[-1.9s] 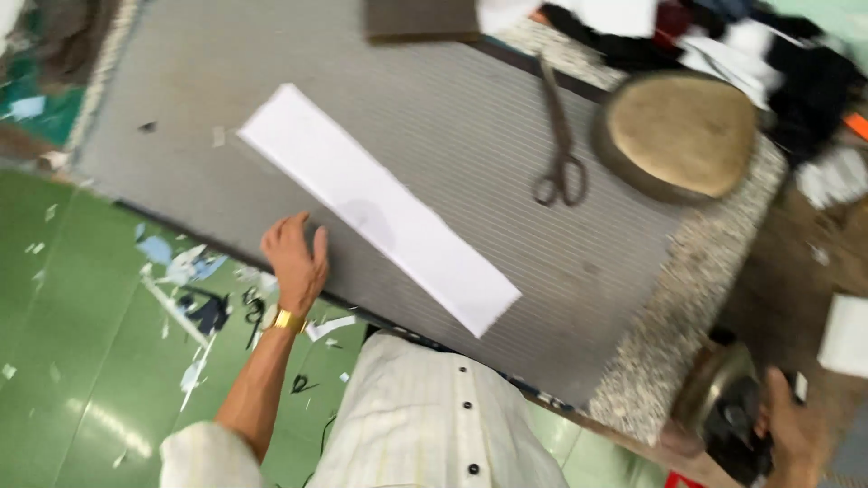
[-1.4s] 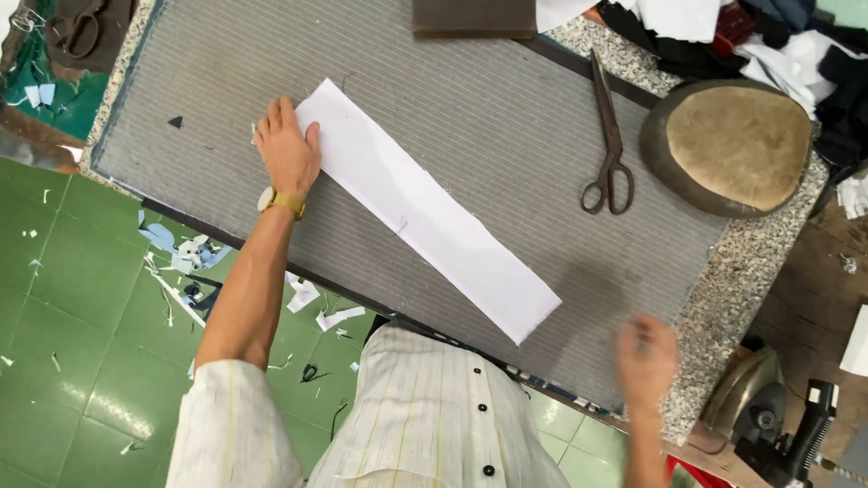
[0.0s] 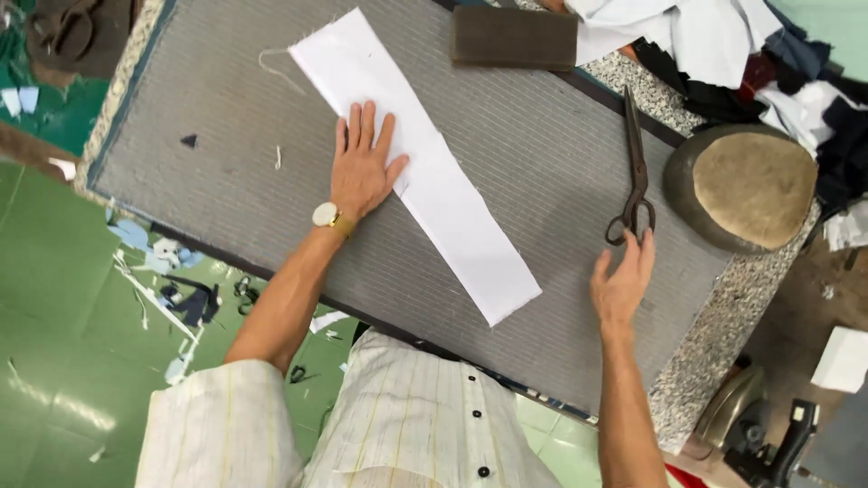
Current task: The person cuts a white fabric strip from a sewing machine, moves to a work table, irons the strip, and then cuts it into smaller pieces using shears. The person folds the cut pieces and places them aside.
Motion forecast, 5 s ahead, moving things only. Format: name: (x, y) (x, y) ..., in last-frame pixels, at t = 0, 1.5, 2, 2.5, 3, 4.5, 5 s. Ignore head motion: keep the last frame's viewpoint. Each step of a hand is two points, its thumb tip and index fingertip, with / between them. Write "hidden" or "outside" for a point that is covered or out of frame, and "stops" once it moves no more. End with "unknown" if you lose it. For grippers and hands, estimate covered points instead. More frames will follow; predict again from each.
large dark tailor's shears: (636, 174) (601, 365) (579, 350) (576, 346) stops
left hand: (407, 155)/(390, 115) (492, 307)/(473, 280) (499, 315)/(486, 295) (498, 314)/(487, 295) (499, 314)/(488, 295) (501, 350)/(497, 328) (501, 349)/(498, 328)
right hand: (607, 249)/(626, 230) (631, 400)/(605, 381) (599, 394)/(594, 370) (590, 391)/(589, 367) stops

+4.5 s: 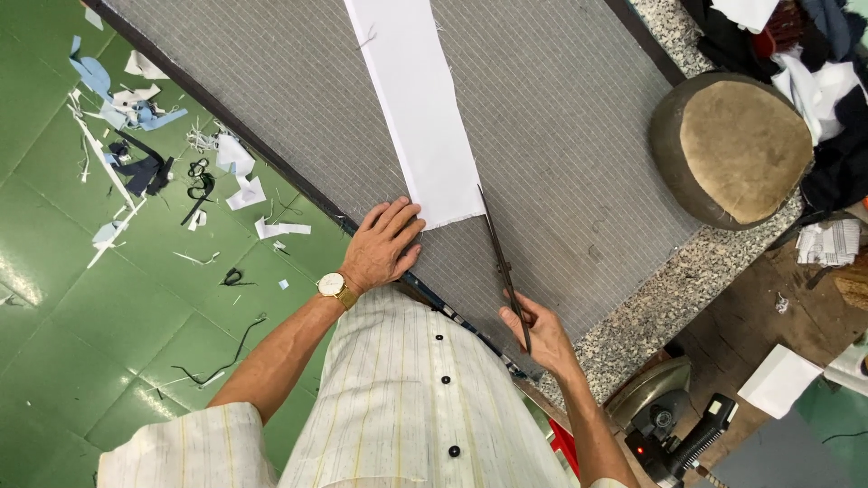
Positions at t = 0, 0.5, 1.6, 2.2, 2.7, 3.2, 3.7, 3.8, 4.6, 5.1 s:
large dark tailor's shears: (503, 266) (503, 265) (498, 247) (492, 225) (487, 209) (481, 197) (472, 178) (474, 177) (466, 147) (464, 137)
right hand: (503, 312)/(505, 297) (505, 311)/(507, 296) (495, 290)/(499, 282) (488, 265)/(491, 262) (480, 249)/(484, 251) (474, 234)/(478, 242) (465, 214)/(468, 232) (469, 217)/(474, 232) (454, 183)/(469, 198) (458, 172)/(464, 190)

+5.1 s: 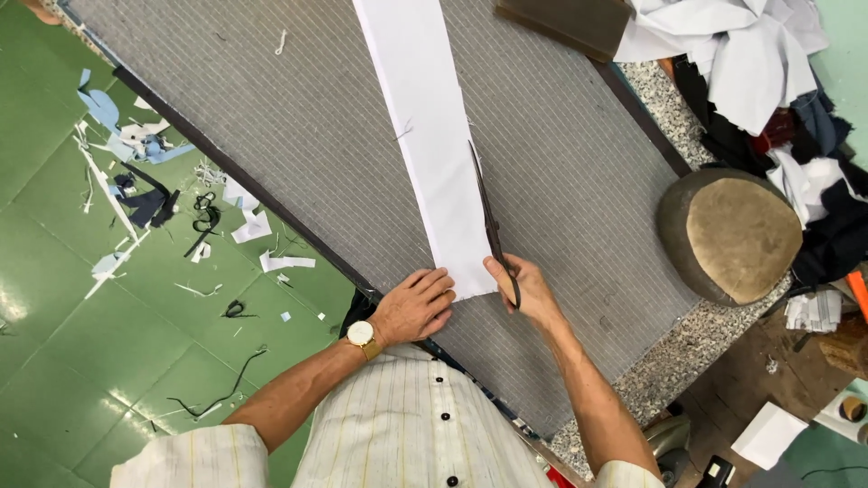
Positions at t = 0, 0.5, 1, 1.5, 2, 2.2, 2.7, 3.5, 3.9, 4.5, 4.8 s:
large dark tailor's shears: (491, 225) (488, 207) (485, 194) (480, 181) (474, 160) (473, 154) (467, 136) (453, 92) (452, 80) (445, 56) (440, 35)
right hand: (486, 260)/(489, 271) (483, 241)/(487, 256) (479, 225)/(482, 246) (476, 212)/(479, 233) (466, 193)/(474, 215) (468, 183)/(474, 205) (458, 162)/(467, 192) (440, 114)/(445, 143) (437, 107)/(452, 139) (430, 80)/(446, 113) (425, 56)/(442, 96)

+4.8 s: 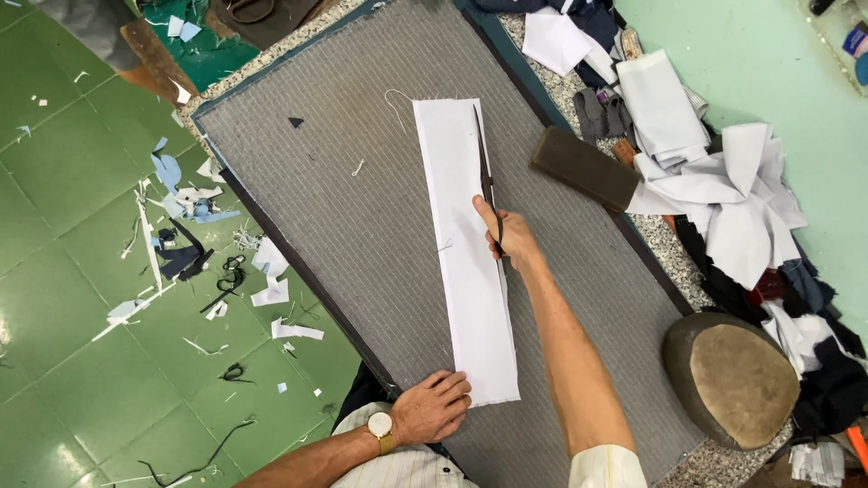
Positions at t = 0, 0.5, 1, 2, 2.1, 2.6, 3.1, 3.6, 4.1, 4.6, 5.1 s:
white fabric strip: (467, 247) (467, 247) (467, 247) (467, 247) (467, 247) (467, 247) (467, 247) (464, 240) (473, 244) (534, 284) (485, 289)
large dark tailor's shears: (487, 180) (484, 166) (564, 249) (631, 326) (633, 338) stops
long thin white fabric offcut: hidden (499, 252) (499, 252) (530, 331) (555, 424) (535, 475) outside outside outside outside hidden
left hand: (466, 417)/(469, 399) (466, 417)/(468, 400) (483, 369)/(492, 343) (536, 432)/(538, 404) outside (486, 413)/(487, 399) (409, 175)/(407, 156) (425, 115)/(426, 106) (418, 116)/(418, 114) (435, 158)/(433, 154) (398, 178)/(393, 176)
right hand: (475, 198)/(483, 226) (471, 180)/(484, 213) (544, 285)/(559, 282) (603, 371)/(617, 356) (575, 372)/(589, 353) outside/(529, 480) (537, 439)/(540, 444) (497, 393)/(504, 397) (516, 373)/(543, 377) (628, 425)/(631, 420) outside

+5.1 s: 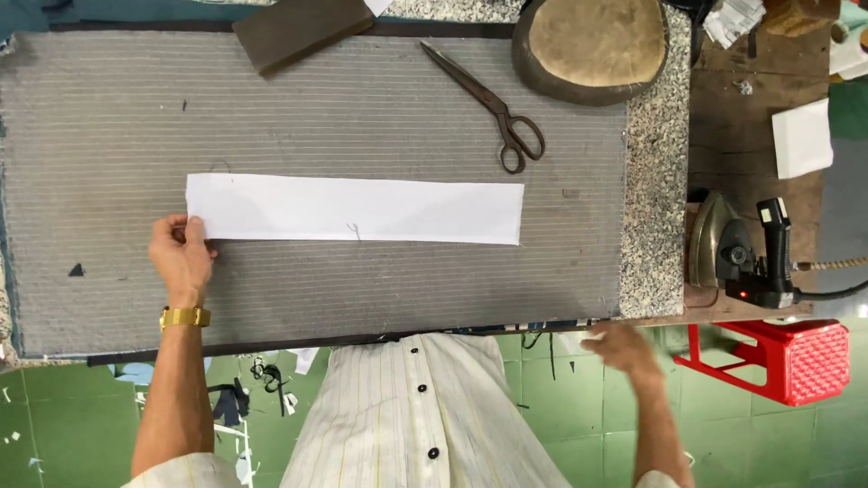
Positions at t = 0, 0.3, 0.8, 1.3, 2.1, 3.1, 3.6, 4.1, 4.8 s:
white fabric strip: (355, 210) (357, 213) (351, 221) (344, 215) (337, 214) stops
large dark tailor's shears: (494, 107) (494, 107) (489, 109) (431, 206) (153, 329) (147, 293) (154, 289) (149, 278) (148, 290)
left hand: (194, 219)/(191, 221) (196, 228)/(183, 231) (194, 274)/(180, 267) (170, 270)/(168, 265) (153, 267)/(150, 266) (150, 267)/(147, 268) (149, 268)/(146, 269) (149, 270)/(146, 271) (139, 271)/(137, 272)
right hand: (579, 345)/(588, 338) (560, 219)/(567, 204) (512, 154)/(509, 131) (449, 252)/(449, 229) (166, 371)/(182, 355) (147, 331)/(169, 319) (153, 325)/(171, 319) (150, 309)/(167, 310) (152, 318)/(169, 323)

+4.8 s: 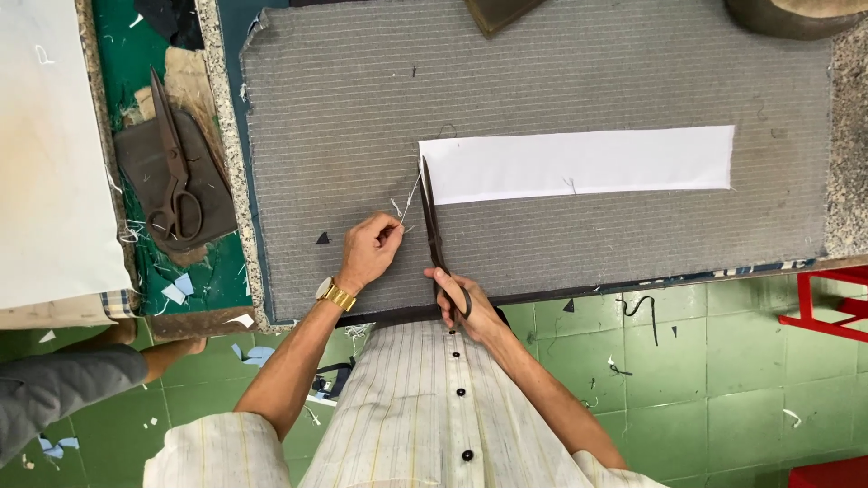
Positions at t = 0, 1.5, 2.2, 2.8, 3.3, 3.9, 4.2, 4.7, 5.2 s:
white fabric strip: (579, 163) (603, 160) (593, 159) (606, 157) stops
large dark tailor's shears: (434, 241) (712, 235) (805, 226) (777, 217) (784, 242) (741, 246) (740, 241) (745, 250) (735, 236)
left hand: (400, 229)/(399, 230) (566, 205)/(553, 176) (554, 171)/(530, 138) stops
right hand: (436, 268)/(426, 278) (698, 275)/(689, 266) (821, 255)/(786, 268) (793, 252)/(764, 248) (801, 277)/(769, 273) (747, 285)/(728, 276) (743, 276)/(726, 272) (757, 284)/(731, 280) (737, 269)/(721, 268)

